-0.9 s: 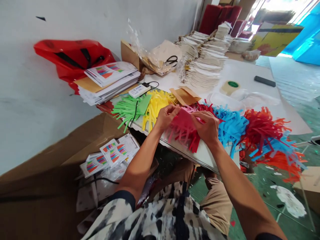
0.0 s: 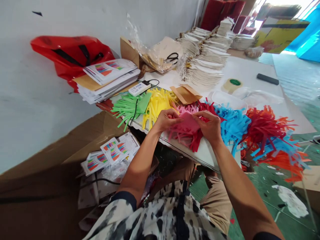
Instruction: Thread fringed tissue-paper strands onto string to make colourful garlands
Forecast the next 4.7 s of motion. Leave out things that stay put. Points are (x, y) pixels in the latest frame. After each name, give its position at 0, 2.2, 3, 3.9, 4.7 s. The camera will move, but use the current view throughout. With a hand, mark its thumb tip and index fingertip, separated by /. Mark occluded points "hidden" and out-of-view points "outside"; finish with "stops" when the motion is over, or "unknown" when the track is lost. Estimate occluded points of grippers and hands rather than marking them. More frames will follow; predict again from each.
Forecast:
pink fringed tissue sheet: (187, 123) hidden (249, 177) (231, 166) (228, 165)
stack of pink fringed tissue: (181, 130) (190, 119) (186, 118) stops
left hand: (186, 120)/(178, 121) (180, 106)/(183, 105) (257, 167)/(243, 160) (230, 163)/(233, 149) (218, 163)/(225, 160)

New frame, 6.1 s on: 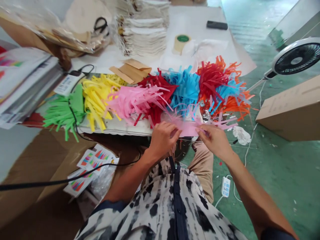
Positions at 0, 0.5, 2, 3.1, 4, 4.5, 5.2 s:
left hand: (181, 131)/(178, 133) (179, 125)/(175, 127) (186, 141)/(189, 134) (181, 137)/(186, 134) (173, 131)/(171, 132) (175, 130)/(174, 128) (177, 139)/(183, 136)
right hand: (198, 131)/(197, 133) (196, 125)/(200, 127) (195, 143)/(193, 130) (234, 134)/(230, 126) (195, 131)/(198, 134) (193, 131)/(196, 128) (199, 142)/(194, 134)

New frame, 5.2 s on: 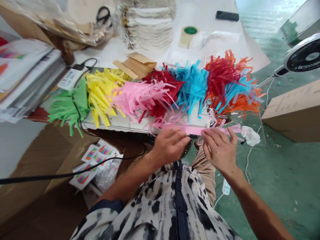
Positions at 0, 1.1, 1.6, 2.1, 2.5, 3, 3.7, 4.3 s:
pink fringed tissue sheet: (193, 130) (191, 133) (192, 132) (193, 133) (190, 135) (187, 135) (188, 135) (191, 135)
left hand: (183, 138)/(189, 135) (183, 128)/(177, 129) (186, 133)/(190, 131) (189, 136)/(190, 135) (184, 138)/(185, 136) (179, 138)/(182, 137) (180, 133)/(177, 134) (175, 134)/(182, 132)
right hand: (205, 141)/(200, 133) (200, 134)/(204, 136) (201, 140)/(195, 135) (198, 140)/(196, 134) (195, 140)/(193, 136) (196, 140)/(192, 136) (197, 137)/(198, 137) (203, 135)/(206, 135)

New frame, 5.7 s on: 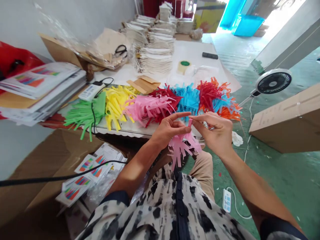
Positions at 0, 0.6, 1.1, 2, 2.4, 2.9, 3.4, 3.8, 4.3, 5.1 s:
pink fringed tissue sheet: (184, 141) (169, 125) (166, 122) (158, 125) (156, 127) (161, 134) (164, 139) (166, 143) (166, 142) (197, 98)
thin white tie string: hidden hidden hidden hidden hidden (166, 110) (175, 130) hidden hidden hidden
left hand: (193, 129)/(191, 119) (171, 118)/(169, 121) (169, 116)/(168, 119) (158, 107)/(158, 110) (156, 108)/(157, 110) (164, 120)/(165, 123) (174, 133)/(174, 134) (175, 137)/(175, 137) (177, 137)/(177, 136) (187, 136)/(186, 140)
right hand: (192, 120)/(188, 120) (167, 99)/(170, 104) (178, 84)/(177, 85) (175, 87)/(174, 86) (177, 73)/(176, 73) (167, 119)/(165, 120) (177, 130)/(176, 132) (178, 135)/(177, 136) (181, 135)/(179, 136) (190, 133)/(190, 136)

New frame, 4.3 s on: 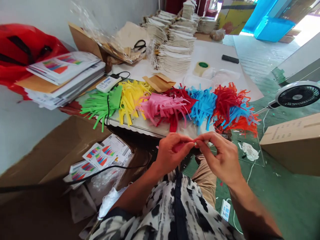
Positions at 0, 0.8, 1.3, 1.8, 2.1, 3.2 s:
pink fringed tissue sheet: (181, 146) (218, 105) (237, 83) (227, 96) stops
left hand: (194, 144)/(193, 142) (203, 143)/(201, 147) (192, 127)/(193, 126) (154, 103)/(154, 106) (150, 100)/(148, 99) (152, 110)/(149, 109)
right hand: (199, 142)/(196, 143) (207, 140)/(206, 144) (257, 89)/(255, 87) (184, 96)/(183, 98) (160, 97)/(162, 97) (237, 142)/(240, 143)

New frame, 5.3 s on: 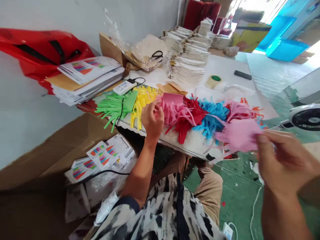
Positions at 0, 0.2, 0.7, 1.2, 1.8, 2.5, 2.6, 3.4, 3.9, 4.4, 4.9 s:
pink fringed tissue sheet: hidden (224, 149) (223, 168) (222, 194) (209, 152) (211, 151) (211, 150) (209, 149) (219, 153) (215, 150) (216, 149)
left hand: (163, 109)/(163, 104) (208, 137)/(207, 133) (238, 167)/(225, 164) (240, 183)/(222, 172) (207, 168)/(214, 151) (202, 156)/(204, 156) (203, 154)/(202, 155) (203, 145)/(198, 145) (207, 150)/(213, 154) (200, 152)/(207, 155) (205, 149)/(210, 150)

